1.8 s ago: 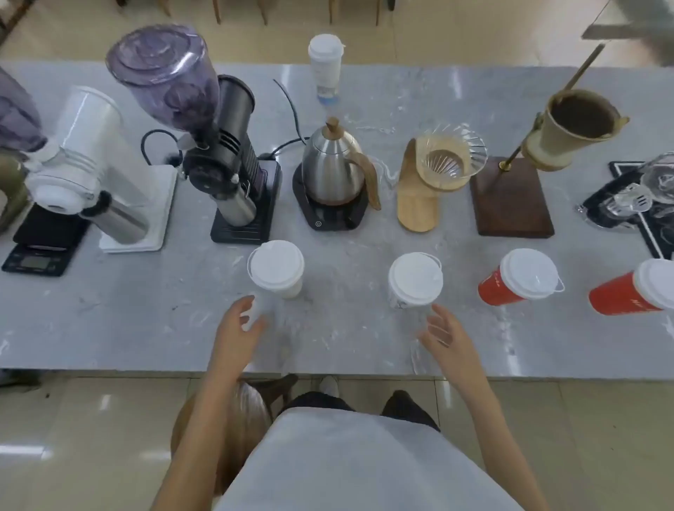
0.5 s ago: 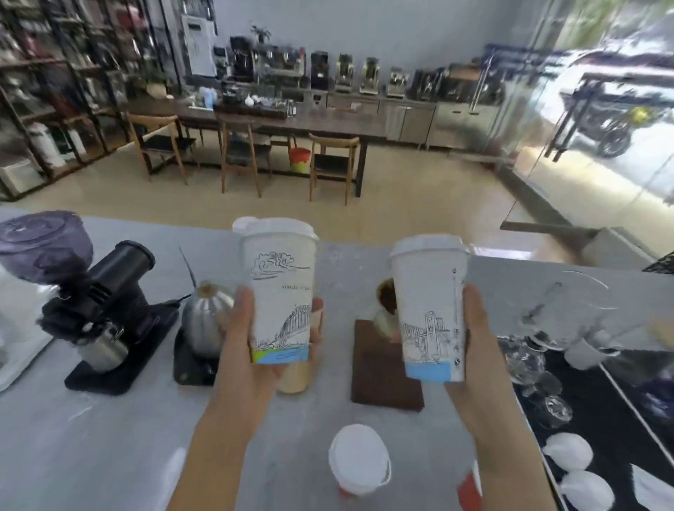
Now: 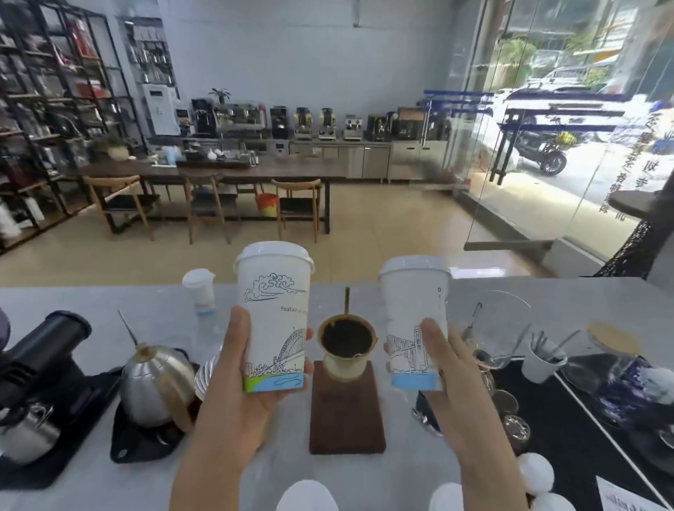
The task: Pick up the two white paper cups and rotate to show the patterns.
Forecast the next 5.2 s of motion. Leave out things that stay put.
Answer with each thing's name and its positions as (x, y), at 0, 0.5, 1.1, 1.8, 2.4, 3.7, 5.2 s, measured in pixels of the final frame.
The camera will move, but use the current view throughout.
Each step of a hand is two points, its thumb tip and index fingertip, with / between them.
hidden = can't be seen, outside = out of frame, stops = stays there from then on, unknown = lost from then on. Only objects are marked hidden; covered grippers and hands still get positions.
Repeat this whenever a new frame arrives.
white paper cup with lid and sketch pattern: (274, 317) (302, 297) (326, 291) (338, 297) (332, 295) (333, 291) (331, 302)
white paper cup with lid and sketch pattern: (415, 323) (440, 292) (453, 288) (455, 298) (452, 304) (450, 304) (469, 305)
left hand: (240, 315)/(296, 312) (303, 301)/(320, 287) (300, 282)/(338, 287) (325, 289)/(357, 288) (310, 290)/(343, 285) (307, 289)/(341, 278) (321, 295)/(333, 291)
right hand: (422, 324)/(411, 305) (450, 306)/(429, 284) (471, 300)/(433, 290) (488, 299)/(435, 297) (490, 303)/(434, 301) (478, 308)/(438, 301) (509, 311)/(450, 303)

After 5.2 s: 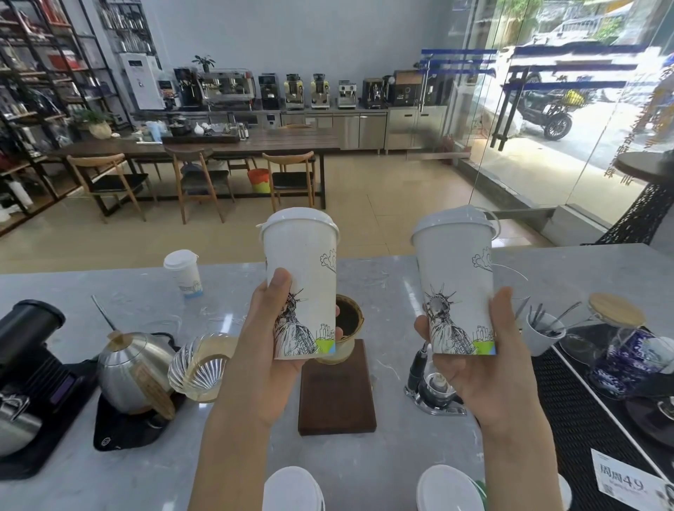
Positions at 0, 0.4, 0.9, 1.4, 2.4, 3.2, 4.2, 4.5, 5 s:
white paper cup with lid and sketch pattern: (301, 284) (304, 284) (289, 282) (302, 284) (271, 307) (137, 318) (163, 198) (222, 258) (240, 267)
white paper cup with lid and sketch pattern: (457, 282) (455, 287) (458, 282) (446, 290) (400, 314) (290, 304) (246, 202) (269, 252) (298, 267)
left hand: (284, 277)/(305, 271) (310, 284)/(282, 263) (261, 272)/(319, 259) (292, 278)/(301, 271) (267, 316)/(273, 289) (103, 319)/(159, 308) (189, 222)/(164, 199) (232, 279)/(221, 262) (247, 284)/(239, 266)
right hand: (502, 290)/(436, 280) (480, 290)/(422, 283) (500, 284)/(423, 278) (488, 290)/(416, 285) (406, 334)/(386, 318) (319, 298)/(285, 296) (231, 212)/(266, 203) (258, 266)/(285, 254) (288, 281)/(315, 267)

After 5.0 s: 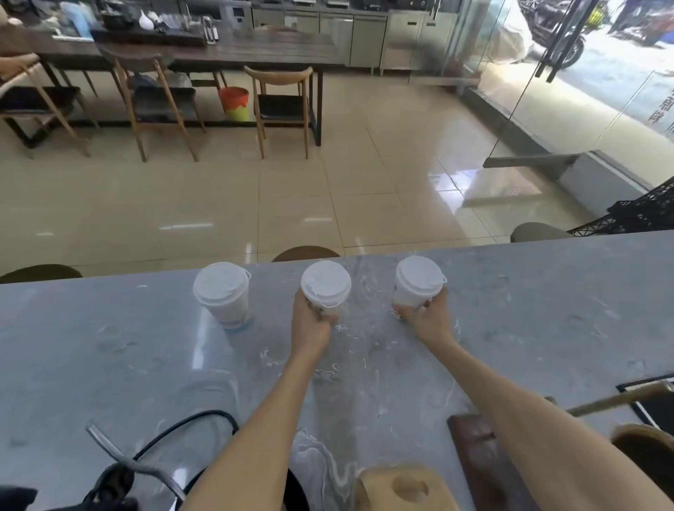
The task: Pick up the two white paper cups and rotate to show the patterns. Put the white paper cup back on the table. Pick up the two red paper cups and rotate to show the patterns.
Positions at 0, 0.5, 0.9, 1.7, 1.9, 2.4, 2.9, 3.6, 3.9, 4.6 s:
left hand: (336, 316)/(315, 284) (333, 311)/(305, 283) (310, 369)/(295, 345) unknown
right hand: (395, 306)/(429, 280) (398, 305)/(429, 282) (418, 359)/(421, 337) unknown

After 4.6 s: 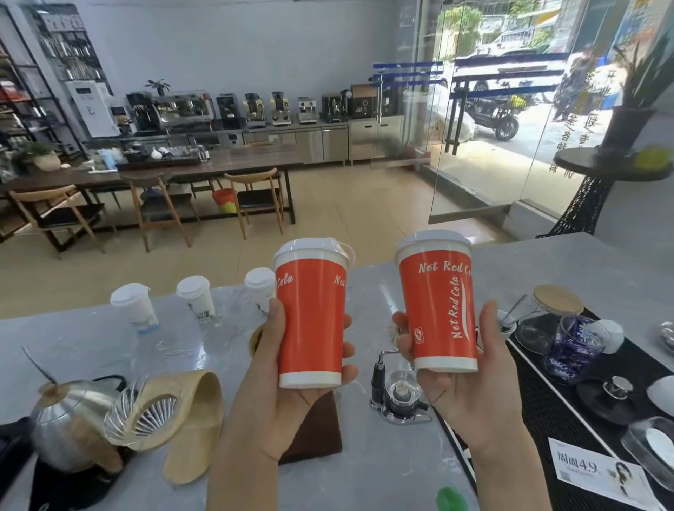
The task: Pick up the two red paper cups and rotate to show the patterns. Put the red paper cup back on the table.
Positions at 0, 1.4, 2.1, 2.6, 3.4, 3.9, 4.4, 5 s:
red paper cup with white lid: (312, 314) (292, 314) (289, 321) (284, 319) (281, 314) (250, 297) (220, 281) (268, 273)
red paper cup with white lid: (439, 302) (421, 311) (403, 311) (402, 315) (393, 303) (381, 290) (368, 276) (317, 277)
left hand: (283, 303)/(335, 306) (269, 314)/(309, 302) (260, 308)/(303, 303) (256, 308)/(294, 302) (313, 334)/(262, 279) unknown
right hand: (481, 299)/(401, 301) (443, 311)/(389, 310) (446, 310)/(384, 313) (434, 307)/(370, 317) (372, 343)/(421, 285) unknown

